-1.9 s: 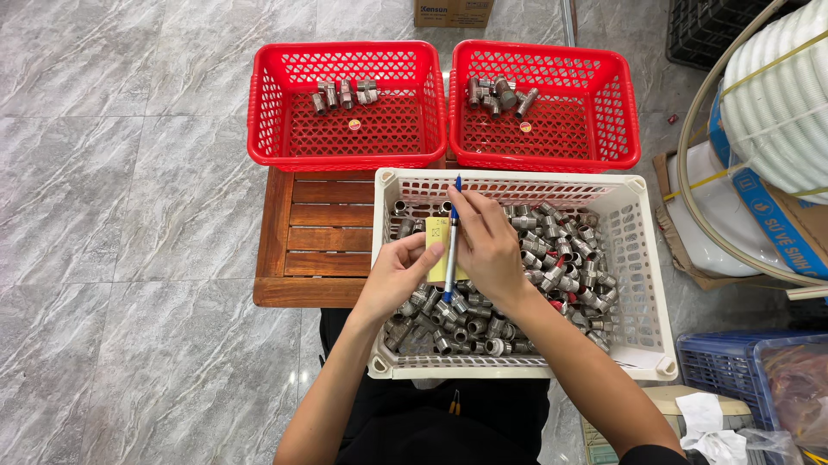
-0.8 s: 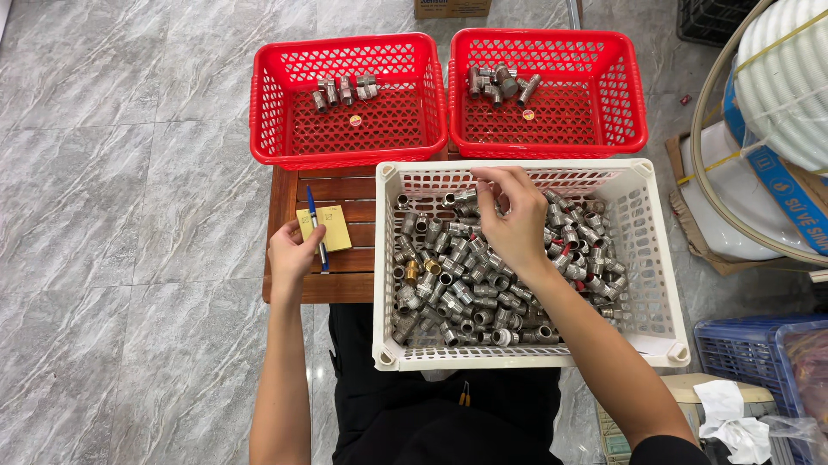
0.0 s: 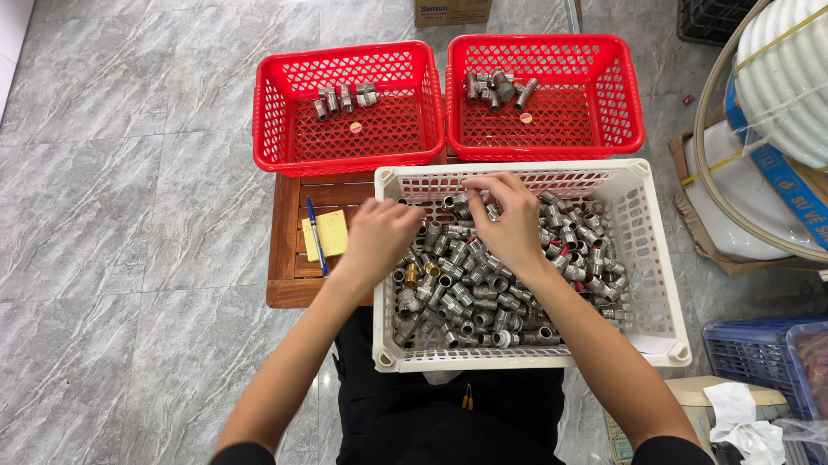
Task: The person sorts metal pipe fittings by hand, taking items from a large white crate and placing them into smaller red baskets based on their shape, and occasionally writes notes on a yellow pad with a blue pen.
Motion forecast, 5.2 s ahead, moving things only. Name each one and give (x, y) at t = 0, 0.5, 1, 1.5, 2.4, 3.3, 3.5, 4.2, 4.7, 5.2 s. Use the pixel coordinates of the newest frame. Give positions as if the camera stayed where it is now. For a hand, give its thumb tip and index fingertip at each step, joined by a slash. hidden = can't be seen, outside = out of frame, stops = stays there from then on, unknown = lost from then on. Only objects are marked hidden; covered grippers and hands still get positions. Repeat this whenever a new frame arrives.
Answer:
yellow sticky note pad: (326, 235) (326, 235) (326, 235) (326, 235) (326, 235) (325, 232) (327, 229) (397, 172) (463, 207) (448, 191)
blue pen: (317, 236) (317, 236) (317, 236) (317, 236) hidden (320, 233) (324, 228) (390, 168) (474, 203) (512, 208)
small silver pipe fitting: hidden hidden (435, 195) (436, 205) (402, 76) (411, 112) stops
left hand: (416, 222)/(421, 215) (411, 209)/(413, 205) (440, 211)/(433, 181) (441, 221)/(433, 199) (377, 84)/(371, 85) (327, 238)/(297, 237) (335, 238)/(308, 234) (418, 183)/(405, 163) (473, 212)/(467, 200) (446, 200)/(445, 181)
right hand: (472, 191)/(462, 184) (477, 192)/(467, 185) (459, 197)/(459, 174) (445, 221)/(443, 194) (454, 215)/(450, 202) (447, 211)/(443, 200) (446, 210)/(443, 200) (469, 176)/(462, 163) (490, 171)/(480, 168) (458, 189)/(465, 183)

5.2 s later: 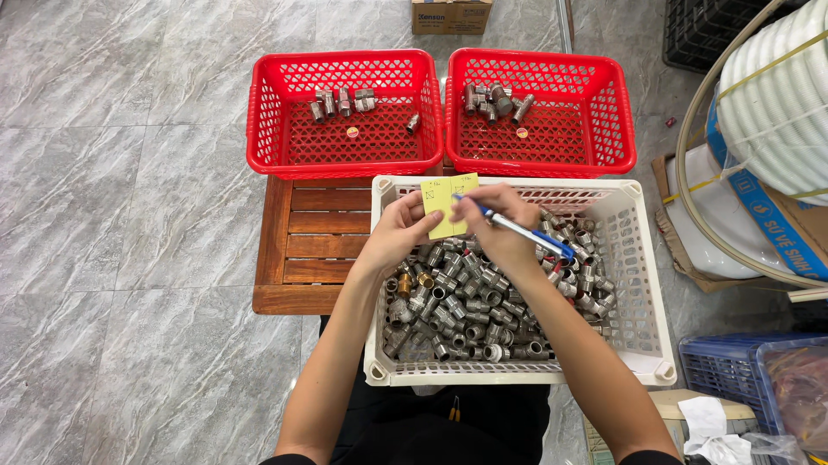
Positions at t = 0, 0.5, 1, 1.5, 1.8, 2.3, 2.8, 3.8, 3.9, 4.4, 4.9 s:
yellow sticky note pad: (449, 205) (454, 213) (456, 216) (456, 216) (455, 216) (456, 217) (450, 224) (321, 204) (308, 217) (328, 234) (330, 234)
blue pen: (515, 227) (499, 242) (498, 244) (497, 244) (495, 246) (497, 248) (473, 239) (309, 218) (298, 228) (317, 241) (325, 248)
left hand: (444, 213)/(444, 193) (447, 222)/(449, 201) (450, 226)/(454, 208) (451, 226)/(454, 209) (451, 226)/(455, 209) (451, 226)/(454, 209) (445, 224)/(445, 190) (327, 211)/(306, 188) (313, 219)/(294, 200) (322, 236)/(294, 224) (419, 233)/(430, 229)
right hand: (460, 204)/(466, 198) (455, 211)/(464, 213) (456, 212)/(464, 215) (455, 211)/(463, 214) (453, 213)/(463, 217) (454, 217)/(462, 220) (466, 194)/(470, 176) (470, 195)/(472, 169) (468, 195)/(469, 173) (459, 202)/(454, 189) (468, 199)/(462, 188)

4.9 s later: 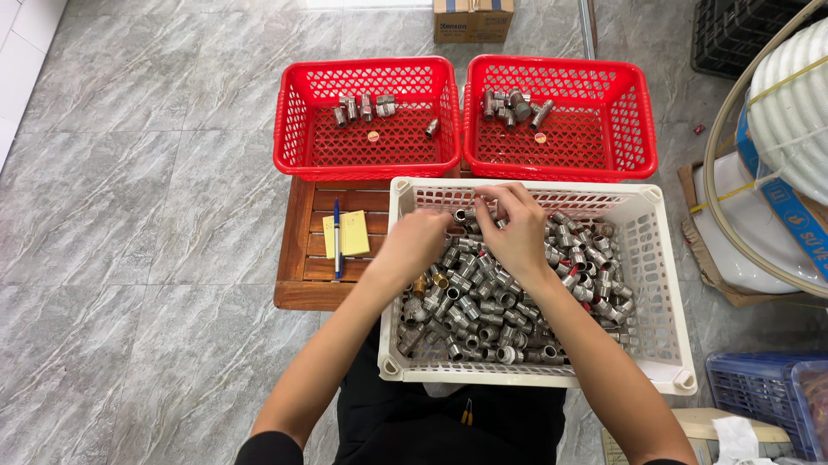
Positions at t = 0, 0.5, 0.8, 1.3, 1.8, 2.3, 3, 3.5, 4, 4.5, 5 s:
yellow sticky note pad: (347, 234) (347, 234) (347, 234) (347, 234) (347, 234) (347, 234) (347, 234) (346, 231) (320, 223) (435, 219) (464, 235)
blue pen: (338, 239) (338, 239) (338, 239) (338, 239) (338, 239) (338, 239) (338, 239) (332, 227) (314, 216) (426, 208) (480, 221)
small silver pipe fitting: hidden hidden hidden (451, 212) (382, 133) (409, 94) (401, 96) stops
left hand: (435, 235)/(445, 231) (431, 236)/(435, 237) (428, 234)/(437, 222) (445, 212)/(455, 199) (392, 144)/(387, 127) (392, 112)/(388, 95) (355, 238)/(312, 238) (366, 243)/(324, 243) (342, 228)/(314, 229) (464, 225)/(440, 221) (485, 242)/(474, 241)
right hand: (482, 201)/(477, 190) (480, 204)/(475, 194) (479, 202)/(473, 194) (462, 216)/(456, 200) (461, 216)/(459, 203) (462, 217)/(459, 206) (460, 219)/(457, 211) (461, 220)/(459, 212) (461, 217)/(456, 210) (468, 206)/(462, 200) (490, 202)/(483, 196)

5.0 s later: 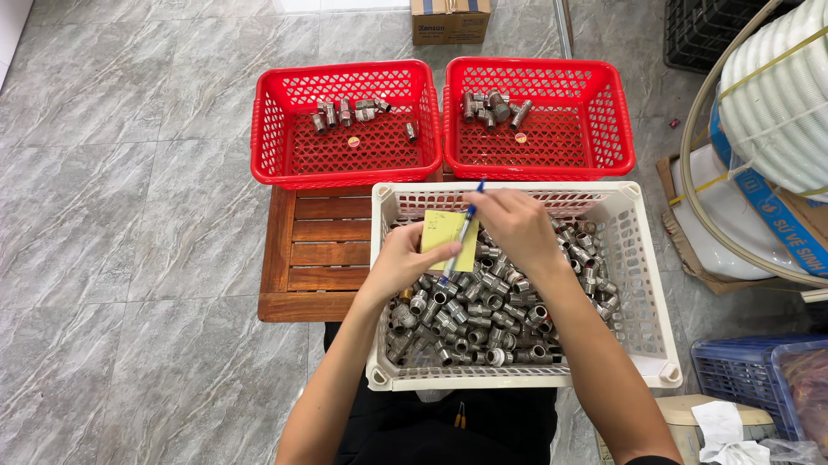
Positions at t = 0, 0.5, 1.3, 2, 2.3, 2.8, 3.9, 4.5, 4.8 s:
yellow sticky note pad: (449, 240) (439, 230) (437, 222) (439, 224) (438, 225) (438, 225) (438, 225) (437, 233) (431, 233)
blue pen: (462, 231) (490, 242) (484, 246) (478, 250) (477, 252) (477, 251) (480, 257) (444, 225) (432, 229)
left hand: (471, 247)/(459, 246) (454, 243)/(450, 228) (448, 235)/(448, 220) (444, 236)/(447, 221) (447, 235)/(448, 222) (448, 234)/(450, 222) (448, 235)/(449, 221) (456, 233)/(454, 226) (452, 234)/(444, 229)
right hand: (475, 205)/(467, 200) (440, 224)/(451, 219) (442, 226)/(454, 228) (438, 227)/(450, 230) (437, 228)/(450, 231) (436, 228)/(447, 230) (441, 224)/(451, 229) (461, 208)/(457, 174) (455, 207)/(443, 180)

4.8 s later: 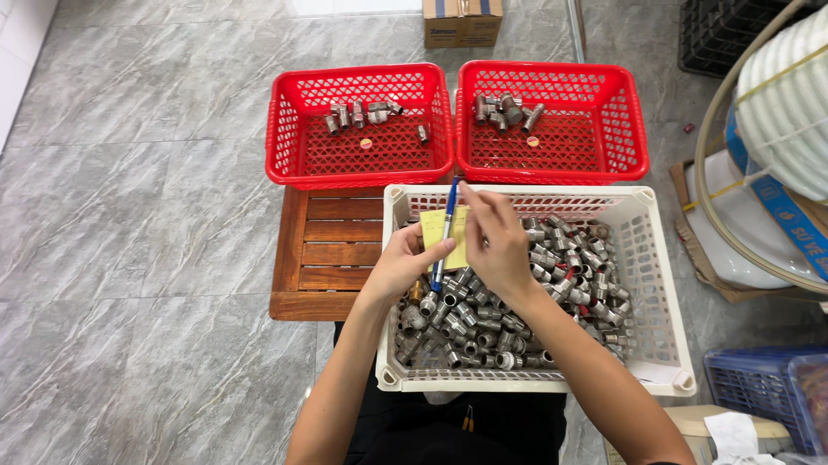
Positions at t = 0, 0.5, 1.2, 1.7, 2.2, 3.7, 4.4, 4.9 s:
yellow sticky note pad: (445, 238) (321, 238) (348, 245) (353, 250) stops
blue pen: (446, 234) (314, 237) (340, 237) stops
left hand: (466, 239)/(457, 233) (327, 238)/(316, 233) (343, 249)/(315, 236) (410, 231)/(418, 217) (425, 251)/(425, 245) (420, 244)/(426, 243) (449, 229)/(452, 205) (470, 230)/(460, 206)
right hand: (468, 212)/(457, 185) (486, 203)/(480, 184) (484, 207)/(475, 196) (482, 210)/(473, 200) (476, 216)/(468, 212) (476, 216)/(471, 211) (474, 211)/(471, 207) (461, 228)/(466, 198)

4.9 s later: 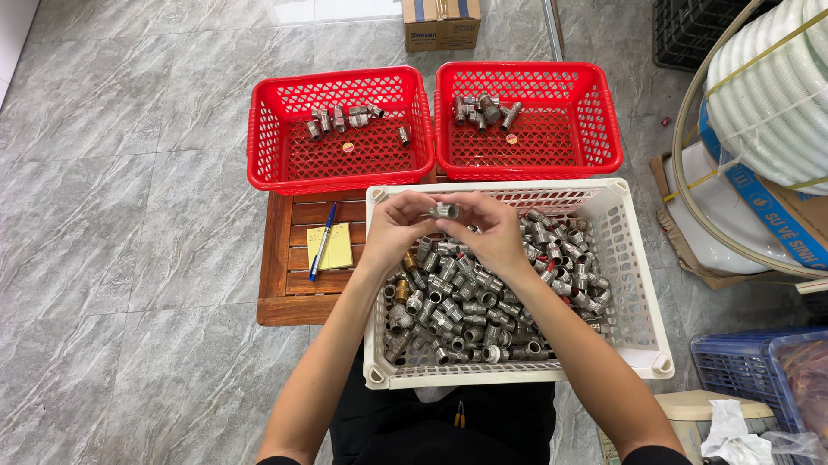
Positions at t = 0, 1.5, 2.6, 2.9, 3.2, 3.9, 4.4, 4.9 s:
left hand: (448, 225)/(438, 202) (445, 219)/(439, 193) (438, 208)/(438, 190) (445, 217)/(441, 188) (443, 214)/(441, 187) (447, 231)/(437, 198) (449, 223)/(443, 194) (427, 204)/(432, 194)
right hand: (439, 223)/(442, 194) (444, 218)/(442, 186) (455, 207)/(439, 201) (451, 209)/(443, 185) (452, 211)/(445, 188) (456, 220)/(442, 191) (451, 217)/(453, 181) (435, 235)/(446, 211)

